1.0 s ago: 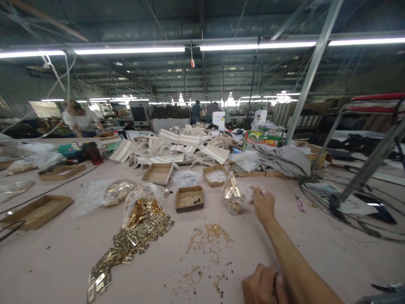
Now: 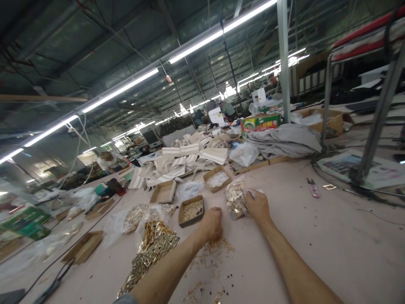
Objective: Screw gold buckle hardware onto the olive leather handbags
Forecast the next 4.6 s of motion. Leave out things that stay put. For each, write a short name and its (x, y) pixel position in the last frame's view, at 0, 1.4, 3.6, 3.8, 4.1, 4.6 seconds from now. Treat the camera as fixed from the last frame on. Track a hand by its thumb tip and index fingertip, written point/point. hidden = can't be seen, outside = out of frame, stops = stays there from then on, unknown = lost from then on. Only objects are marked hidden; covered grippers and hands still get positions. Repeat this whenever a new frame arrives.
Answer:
clear plastic bag: (237, 198) (239, 198) (234, 202) (229, 197) (221, 193) (218, 199)
batch of gold buckles: (235, 202) (251, 198) (286, 208) (281, 200) (286, 206) (286, 206)
right hand: (247, 193)/(243, 195) (255, 192)/(253, 201) (244, 195)/(241, 194) (238, 198)/(235, 198) (265, 183)/(261, 184) (270, 183)/(268, 186)

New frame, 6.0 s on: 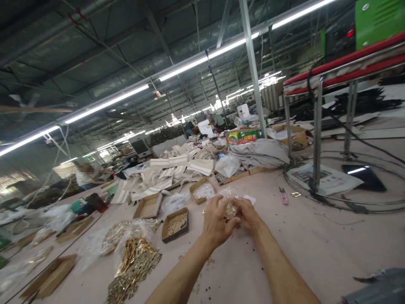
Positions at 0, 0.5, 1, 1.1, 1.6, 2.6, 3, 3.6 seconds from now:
clear plastic bag: (229, 205) (227, 202) (214, 194) (213, 194) (214, 195) (210, 199) (212, 202) (214, 200)
left hand: (237, 219)/(235, 202) (220, 194)/(222, 201) (205, 171)/(207, 177) (201, 168)/(203, 174) unknown
right hand: (231, 198)/(232, 203) (234, 196)/(230, 204) (235, 194)/(235, 203) (236, 194)/(235, 203) (222, 223)/(228, 227) (227, 198)/(225, 206) stops

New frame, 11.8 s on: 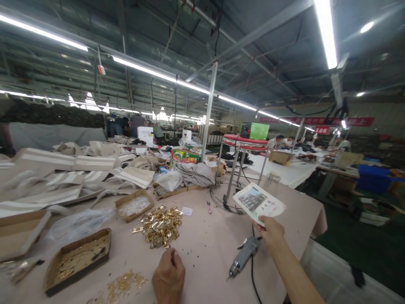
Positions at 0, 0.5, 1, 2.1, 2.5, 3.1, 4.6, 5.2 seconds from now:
notebook with picture cover: (259, 204) (217, 290) outside outside outside outside outside outside
left hand: (173, 252)/(174, 249) outside outside outside outside outside outside outside
right hand: (258, 215)/(265, 214) outside unknown

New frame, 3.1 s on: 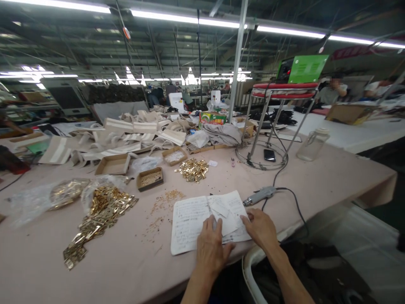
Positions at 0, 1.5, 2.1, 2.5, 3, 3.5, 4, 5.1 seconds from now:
black pen: hidden hidden hidden (216, 213) (214, 205) (216, 235) (220, 191) (200, 204)
left hand: (229, 243)/(222, 220) (192, 210)/(199, 217) (201, 213)/(201, 213) (178, 215)/(180, 222) (206, 239)/(211, 228) (202, 233)/(205, 232) (205, 233)/(200, 214) (201, 229)/(190, 212)
right hand: (245, 215)/(246, 215) (202, 232)/(200, 231) (210, 221)/(213, 217) (237, 207)/(244, 199) (220, 212)/(218, 211) (218, 236)/(218, 239) (212, 197)/(219, 202) (189, 204)/(190, 207)

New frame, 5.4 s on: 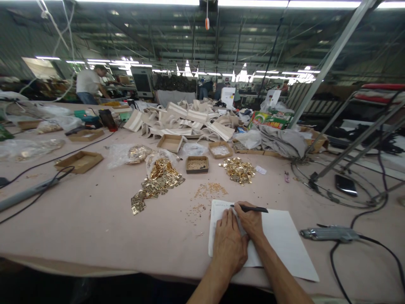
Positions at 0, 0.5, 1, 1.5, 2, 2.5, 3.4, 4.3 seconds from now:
black pen: (250, 209) (250, 208) (251, 208) (253, 208) (252, 208) (252, 208) (267, 214) (272, 212)
left hand: (245, 235)/(235, 212) (245, 235)/(235, 213) (244, 235)/(235, 212) (244, 235)/(235, 213) (244, 235)/(234, 213) (244, 234)/(234, 213) (217, 235)/(210, 222) (227, 263)/(231, 232)
right hand: (236, 204)/(234, 207) (237, 204)/(235, 206) (237, 204)/(236, 207) (239, 204)/(238, 206) (239, 204)/(237, 207) (240, 204)/(238, 208) (259, 202)/(253, 196) (265, 200)/(256, 197)

